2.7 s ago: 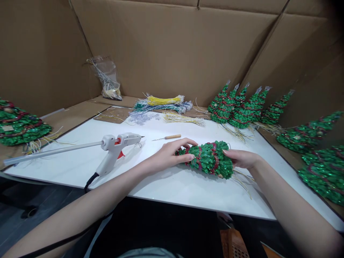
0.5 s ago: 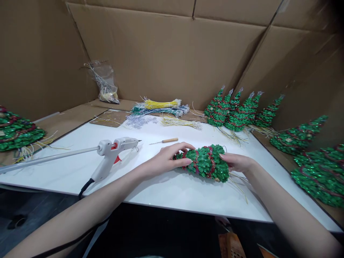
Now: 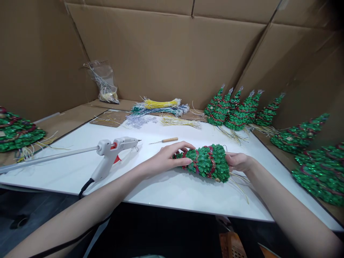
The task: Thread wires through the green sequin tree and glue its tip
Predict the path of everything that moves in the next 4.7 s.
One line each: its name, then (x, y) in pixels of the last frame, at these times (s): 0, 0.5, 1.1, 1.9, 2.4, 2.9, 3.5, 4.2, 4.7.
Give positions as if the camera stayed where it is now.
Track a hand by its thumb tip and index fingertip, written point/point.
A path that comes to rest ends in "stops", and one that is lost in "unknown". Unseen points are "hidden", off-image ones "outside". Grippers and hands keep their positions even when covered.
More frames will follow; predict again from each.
wooden-handled awl: (166, 140) (166, 140) (166, 140) (166, 140) (166, 140) (166, 140) (178, 138) (179, 136) (177, 152)
left hand: (193, 160)/(197, 153) (193, 160)/(197, 152) (192, 160)/(197, 152) (193, 160)/(196, 151) (193, 160)/(197, 151) (194, 154)/(198, 151) (178, 141)/(178, 140) (179, 136)/(178, 137) (189, 155)/(188, 157)

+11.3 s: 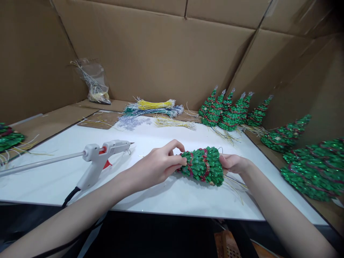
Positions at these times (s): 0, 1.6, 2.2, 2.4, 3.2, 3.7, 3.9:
wooden-handled awl: (173, 161) (172, 161) (173, 161) (172, 161) (168, 157) (175, 144) (173, 140)
left hand: (180, 164)/(186, 167) (179, 163)/(184, 166) (177, 161)/(184, 164) (173, 160)/(183, 165) (167, 160)/(178, 167) (180, 144)/(184, 147) (178, 140)/(182, 140)

